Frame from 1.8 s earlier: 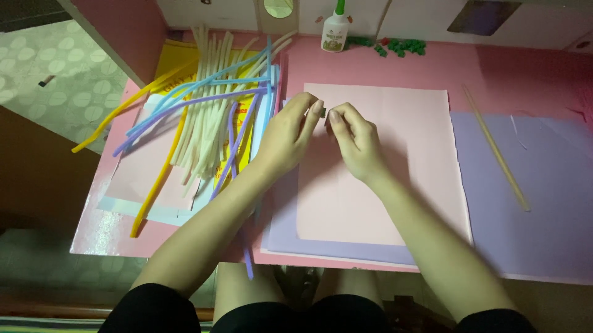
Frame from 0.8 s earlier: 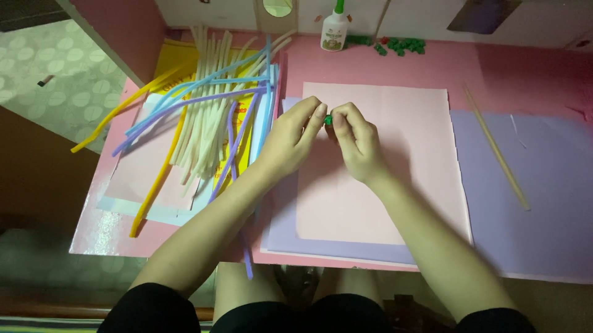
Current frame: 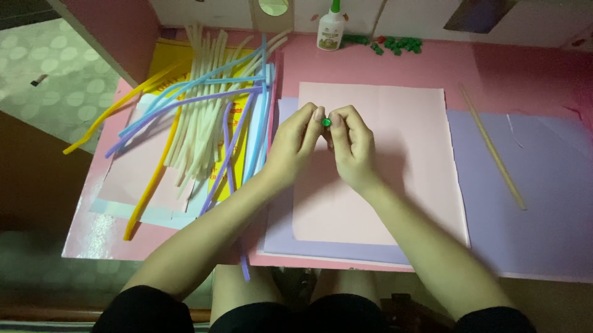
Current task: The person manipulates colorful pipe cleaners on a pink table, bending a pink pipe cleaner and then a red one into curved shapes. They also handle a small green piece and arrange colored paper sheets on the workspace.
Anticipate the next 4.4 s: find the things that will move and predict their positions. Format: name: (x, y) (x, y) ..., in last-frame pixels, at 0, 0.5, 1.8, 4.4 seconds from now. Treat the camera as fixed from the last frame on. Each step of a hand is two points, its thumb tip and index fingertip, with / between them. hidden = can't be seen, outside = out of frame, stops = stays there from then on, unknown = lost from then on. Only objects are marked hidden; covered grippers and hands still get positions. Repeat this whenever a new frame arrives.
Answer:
small green star-shaped piece: (326, 122) (333, 117) (327, 113) (330, 104)
dark red pipe cleaner: hidden hidden outside (510, 158)
left hand: (323, 112)/(325, 132) (326, 112)/(331, 126) (321, 110)/(318, 125) (325, 115)/(329, 105)
right hand: (337, 115)/(329, 131) (341, 112)/(329, 124) outside outside

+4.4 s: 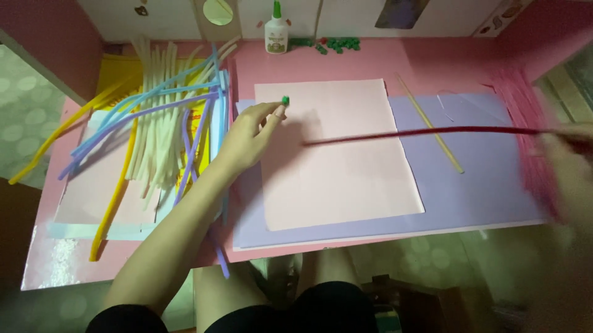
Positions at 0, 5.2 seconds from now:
small green star-shaped piece: (285, 100) (296, 130)
dark red pipe cleaner: (445, 130) (338, 116)
left hand: (283, 110)/(286, 102) (274, 107)/(268, 123)

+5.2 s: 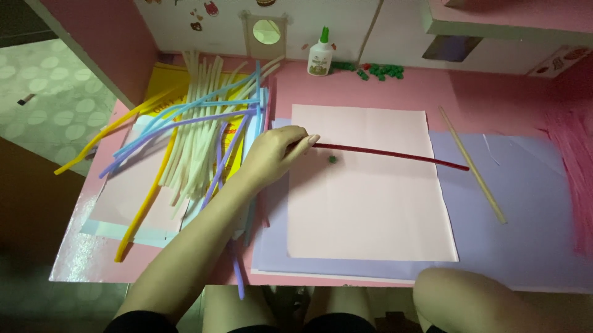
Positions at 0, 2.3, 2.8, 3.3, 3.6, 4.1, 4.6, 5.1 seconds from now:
left hand: (313, 136)/(304, 150) (312, 136)/(304, 150) (312, 137)/(303, 151) (310, 134)/(297, 150) (310, 137)/(294, 155) stops

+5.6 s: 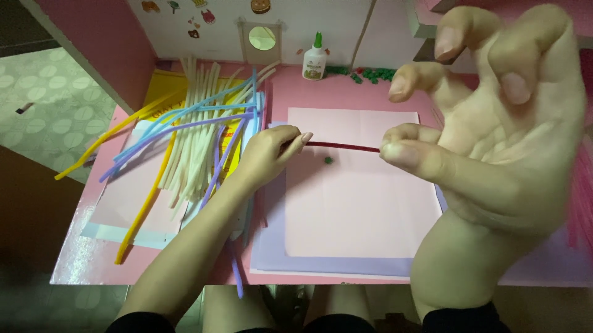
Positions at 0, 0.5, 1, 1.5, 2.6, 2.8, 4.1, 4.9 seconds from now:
dark red pipe cleaner: (368, 149) (368, 149) (368, 149) (365, 150) (362, 129) (340, 88) (316, 132) (315, 133)
left hand: (307, 136)/(287, 153) (308, 137)/(289, 154) (308, 137)/(289, 154) (308, 137)/(292, 154) (292, 125)/(285, 145) (282, 116)/(284, 135) (306, 131)/(305, 120) (302, 123)/(305, 121)
right hand: (390, 154)/(509, 83) (393, 157)/(511, 84) (399, 159)/(512, 75) (393, 181)/(497, 107) (305, 302)/(294, 299) (338, 150)/(334, 154) (322, 139)/(320, 130) (320, 137)/(320, 130)

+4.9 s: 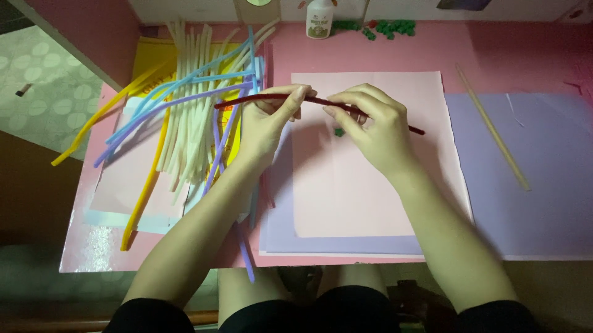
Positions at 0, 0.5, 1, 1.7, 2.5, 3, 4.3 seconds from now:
dark red pipe cleaner: (322, 102) (322, 102) (321, 101) (319, 108) (317, 109) (313, 110) (326, 98)
left hand: (307, 91)/(310, 88) (321, 103)/(318, 98) (320, 101)/(318, 97) (331, 116)/(325, 105) (329, 116)/(325, 107) (325, 113)/(319, 115) (325, 110)/(319, 96)
right hand: (329, 106)/(328, 97) (330, 105)/(330, 102) (331, 105)/(333, 100) (335, 107)/(335, 109) (336, 108)/(336, 112) (331, 110)/(331, 107) (342, 95)/(340, 101)

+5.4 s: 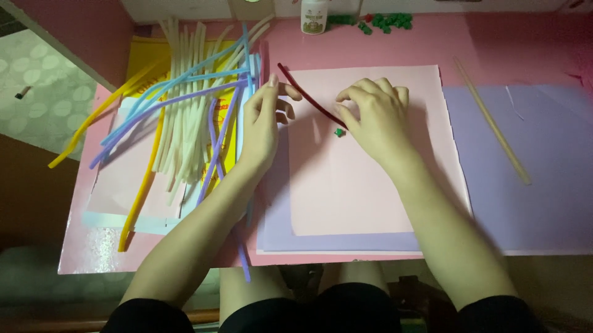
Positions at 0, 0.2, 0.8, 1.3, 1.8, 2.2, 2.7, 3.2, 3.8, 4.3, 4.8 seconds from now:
dark red pipe cleaner: (345, 126) (331, 118) (329, 116) (331, 112) (333, 110) (335, 111) (341, 116) (338, 113) (333, 97) (327, 86) (329, 90)
left hand: (275, 75)/(298, 94) (269, 74)/(293, 96) (275, 77)/(297, 98) (283, 80)/(303, 101) (293, 85)/(309, 106) (294, 86)/(310, 106) (296, 87)/(312, 107) (295, 87)/(311, 106) (309, 95)/(311, 89) (292, 83)/(295, 74) (309, 91)/(306, 75)
right hand: (340, 109)/(341, 102) (338, 117)/(339, 112) (338, 117)/(337, 115) (338, 116)/(339, 112) (341, 113)/(340, 110) (341, 118)/(342, 111) (335, 103)/(341, 107) (341, 117)/(341, 106) (335, 99)/(332, 96) (328, 99)/(331, 107) (329, 87)/(324, 84)

